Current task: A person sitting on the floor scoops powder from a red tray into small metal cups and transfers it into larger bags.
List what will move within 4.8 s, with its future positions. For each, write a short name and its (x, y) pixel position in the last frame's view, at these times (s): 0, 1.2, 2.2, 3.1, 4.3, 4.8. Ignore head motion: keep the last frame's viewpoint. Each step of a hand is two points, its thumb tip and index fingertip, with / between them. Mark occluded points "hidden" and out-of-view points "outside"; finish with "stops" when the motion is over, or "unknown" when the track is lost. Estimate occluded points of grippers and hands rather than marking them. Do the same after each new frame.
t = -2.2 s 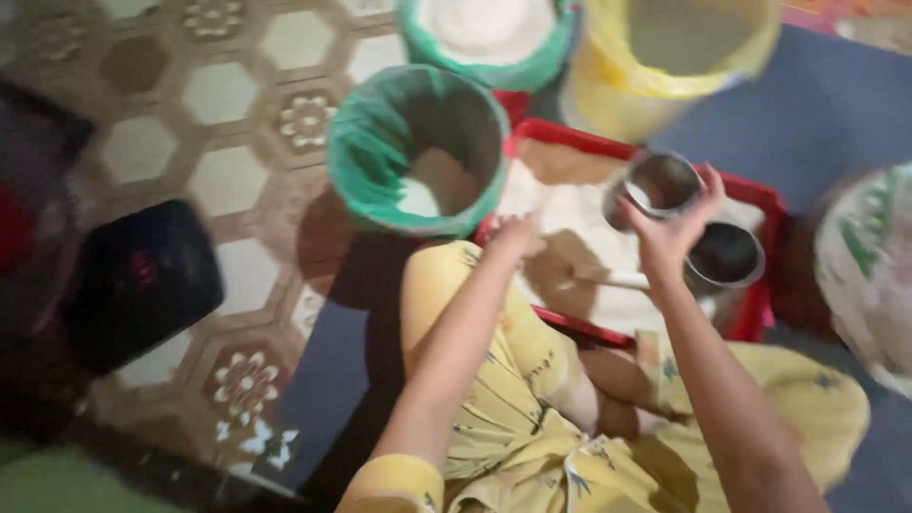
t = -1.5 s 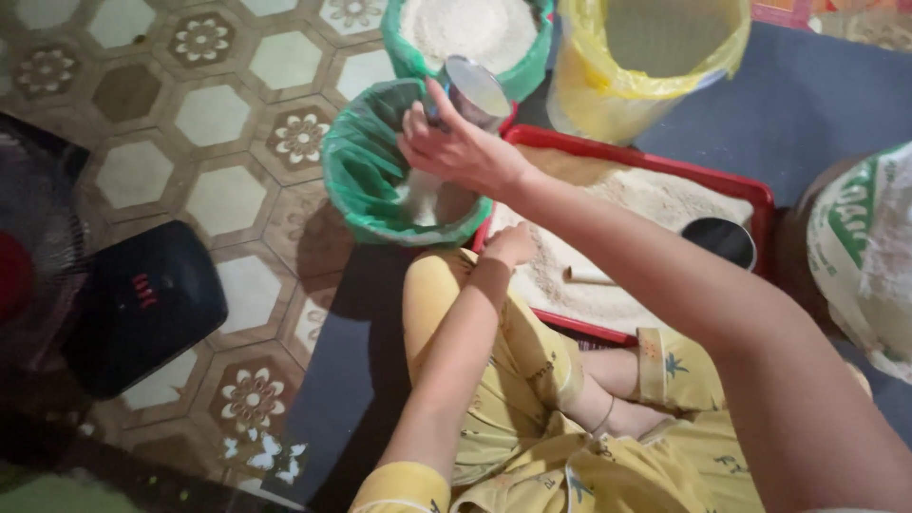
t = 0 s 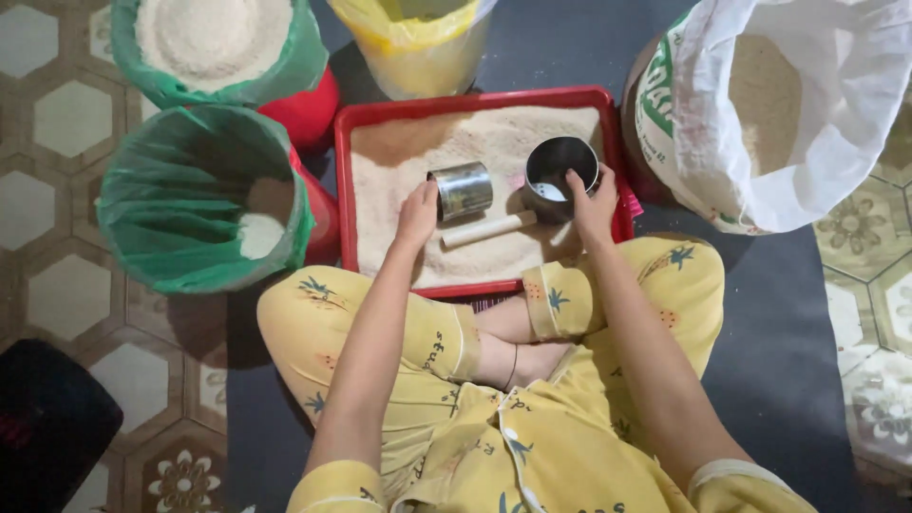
small shiny metal cup: (460, 191) (430, 183) (460, 188) (468, 179) (476, 179) (464, 187)
large dark metal cup: (560, 177) (508, 129) (522, 171) (565, 187) (540, 170) (532, 195)
left hand: (435, 183)/(436, 184) (423, 180)/(421, 181) (465, 190)/(445, 186) (487, 195)/(489, 179) (488, 196)/(495, 183) (484, 220)/(481, 197)
right hand: (567, 172)/(593, 162) (510, 177)/(506, 118) (510, 183)/(546, 144) (560, 182)/(596, 177) (550, 158)/(582, 153) (531, 196)/(576, 174)

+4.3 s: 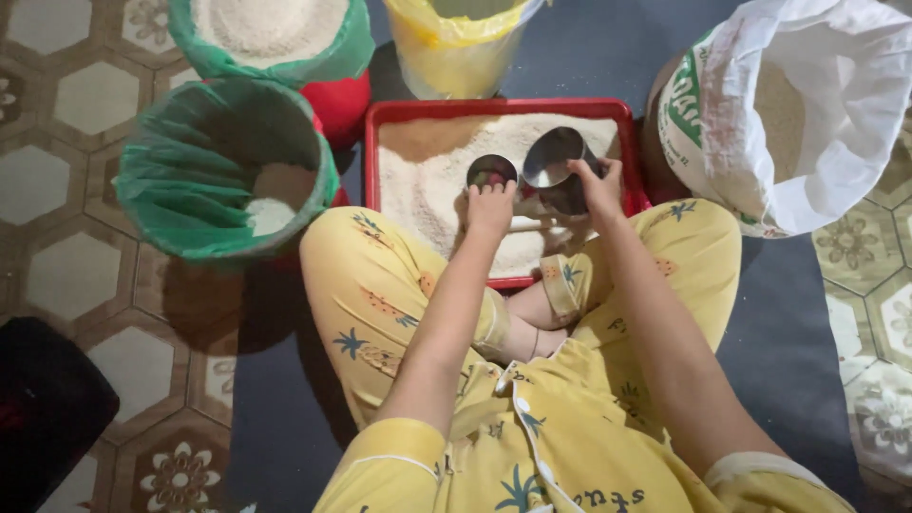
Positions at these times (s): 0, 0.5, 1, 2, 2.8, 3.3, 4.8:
small shiny metal cup: (492, 178) (482, 183) (490, 188) (481, 188) (486, 190) (486, 190) (478, 134)
large dark metal cup: (561, 168) (557, 185) (568, 146) (567, 177) (568, 181) (583, 176) (580, 181)
white plastic tube: (524, 222) (524, 222) (524, 222) (524, 222) (523, 230) (488, 155) (503, 237)
left hand: (503, 194)/(510, 183) (500, 215)/(501, 192) (495, 218)/(475, 163) (500, 213)/(462, 174) (506, 240)/(507, 227) (477, 169)/(473, 157) (458, 205)/(431, 185)
right hand: (568, 159)/(596, 159) (553, 190)/(594, 174) (538, 188)/(587, 137) (568, 181)/(608, 174) (588, 182)/(593, 193) (598, 194)/(608, 188) (459, 184)/(480, 97)

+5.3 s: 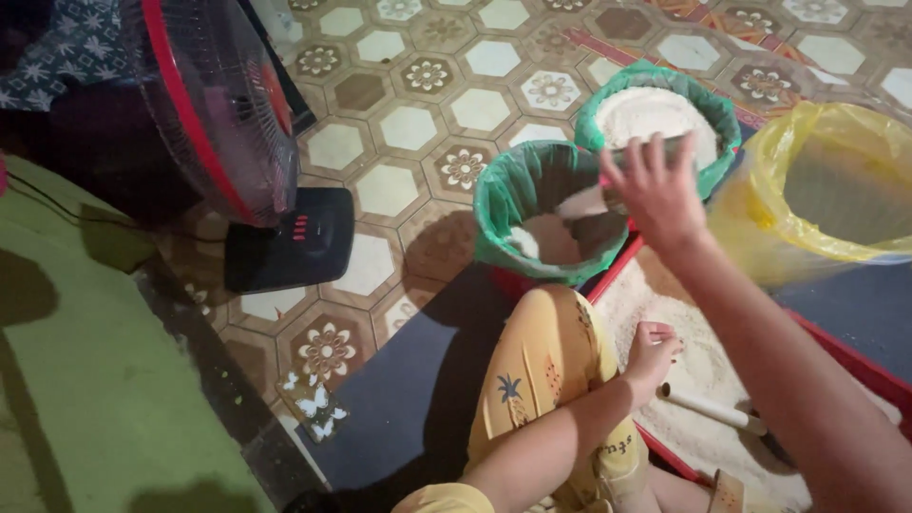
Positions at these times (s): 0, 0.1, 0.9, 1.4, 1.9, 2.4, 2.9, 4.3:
small shiny metal cup: (627, 188) (619, 178) (719, 364) (661, 319) (645, 304) (656, 317) (648, 315) (667, 346)
large dark metal cup: (857, 432) (857, 432) (857, 432) (857, 432) (857, 432) (857, 432) (857, 432) (840, 418)
white plastic tube: (710, 408) (710, 408) (710, 408) (674, 394) (686, 346) (708, 339) stops
left hand: (678, 344)/(667, 329) (679, 345)/(668, 331) (710, 359)/(699, 348) (674, 324)/(650, 311) (652, 301)/(631, 295) (664, 310)/(650, 305) (663, 310)/(640, 303) (696, 340)/(669, 317)
right hand: (634, 174)/(611, 147) (595, 168)/(578, 159) (701, 388)/(746, 339) (685, 398)/(708, 374) (690, 360)/(698, 341) (647, 432)/(636, 426) (634, 398)/(615, 385) (790, 409)/(831, 415)

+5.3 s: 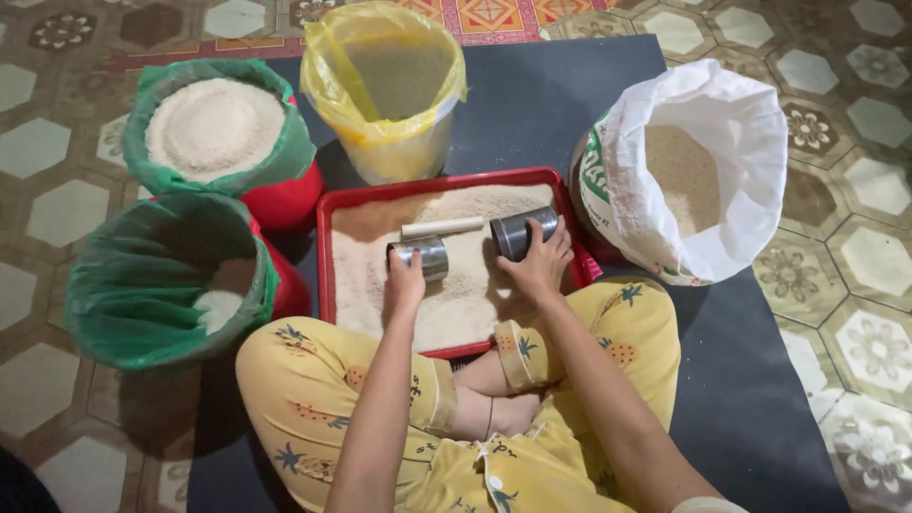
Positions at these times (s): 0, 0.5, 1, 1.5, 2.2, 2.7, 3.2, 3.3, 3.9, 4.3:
small shiny metal cup: (419, 259) (418, 257) (418, 260) (415, 259) (427, 257) (417, 253) (415, 250) (417, 248) (415, 248) (446, 253)
large dark metal cup: (524, 232) (525, 232) (528, 231) (522, 231) (487, 241) (508, 228) (515, 224) stops
left hand: (418, 250)/(394, 249) (417, 251)/(394, 247) (413, 251)/(393, 249) (415, 251)/(393, 251) (422, 251)/(400, 250) (419, 248)/(398, 244) (419, 246)/(399, 238) (426, 238)/(413, 239) (442, 242)/(432, 241) (459, 263)/(463, 266)
right hand: (498, 261)/(529, 219) (498, 258)/(533, 219) (499, 253)/(536, 219) (495, 257)/(529, 219) (479, 258)/(511, 219) (481, 256)/(515, 218) (505, 235)/(538, 210) (502, 238)/(538, 203) (532, 207)/(546, 208) (528, 220)/(551, 213)

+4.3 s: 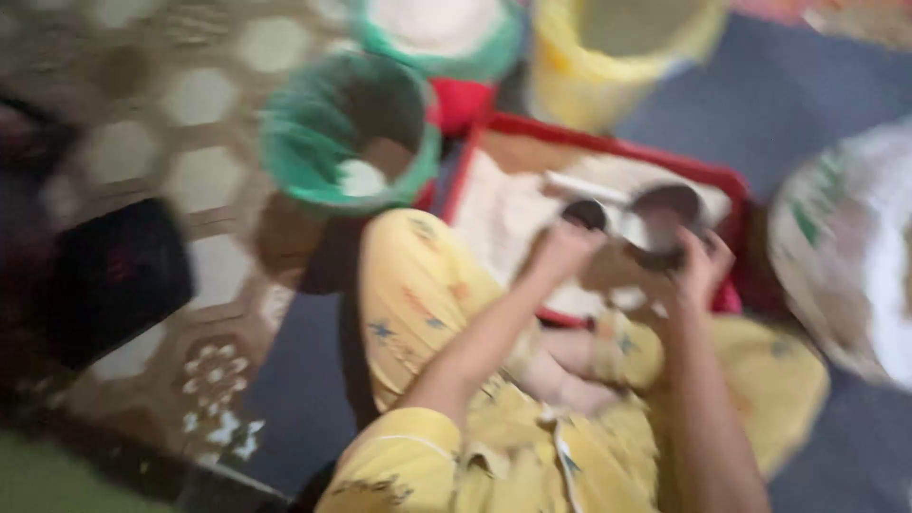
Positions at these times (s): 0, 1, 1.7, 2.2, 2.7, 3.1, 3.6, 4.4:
large dark metal cup: (665, 225) (629, 189) (671, 239) (668, 235) (655, 242) (657, 237) (654, 233) (680, 227)
white plastic tube: (587, 188) (587, 188) (587, 188) (587, 188) (587, 188) (592, 193) (589, 194) (583, 270)
left hand: (587, 237)/(590, 242) (524, 227)/(519, 208) (551, 196)/(556, 187) (553, 201)/(560, 188) (548, 198)/(544, 192) (549, 205)/(560, 185) (582, 201)/(588, 187) (588, 248)/(579, 180)
right hand: (680, 226)/(709, 229) (598, 233)/(629, 190) (701, 231)/(688, 229) (704, 228)/(699, 232) (681, 240)/(667, 231) (690, 233)/(697, 248) (685, 228)/(692, 243) (716, 216)/(717, 238)

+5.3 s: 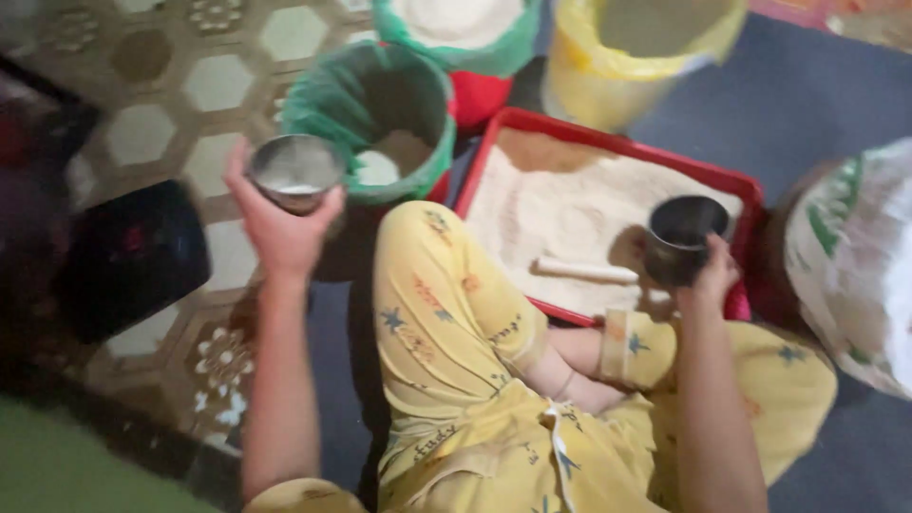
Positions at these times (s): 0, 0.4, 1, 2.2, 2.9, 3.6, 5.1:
small shiny metal cup: (295, 174) (303, 153) (280, 112) (539, 178) (555, 209) (564, 210) (569, 216)
large dark metal cup: (684, 238) (658, 220) (671, 210) (678, 218) (632, 214) (660, 217) (670, 235)
left hand: (344, 189)/(240, 139) (328, 196)/(293, 101) (284, 138)/(314, 89) (560, 200)/(548, 195) (570, 202)/(554, 195) (578, 238)/(575, 230) (565, 253)/(569, 248)
right hand: (716, 223)/(731, 248) (687, 207)/(699, 228) (702, 197)/(714, 213) (634, 222)/(696, 213) (601, 229)/(654, 208) (656, 221)/(704, 228) (628, 251)/(677, 221)

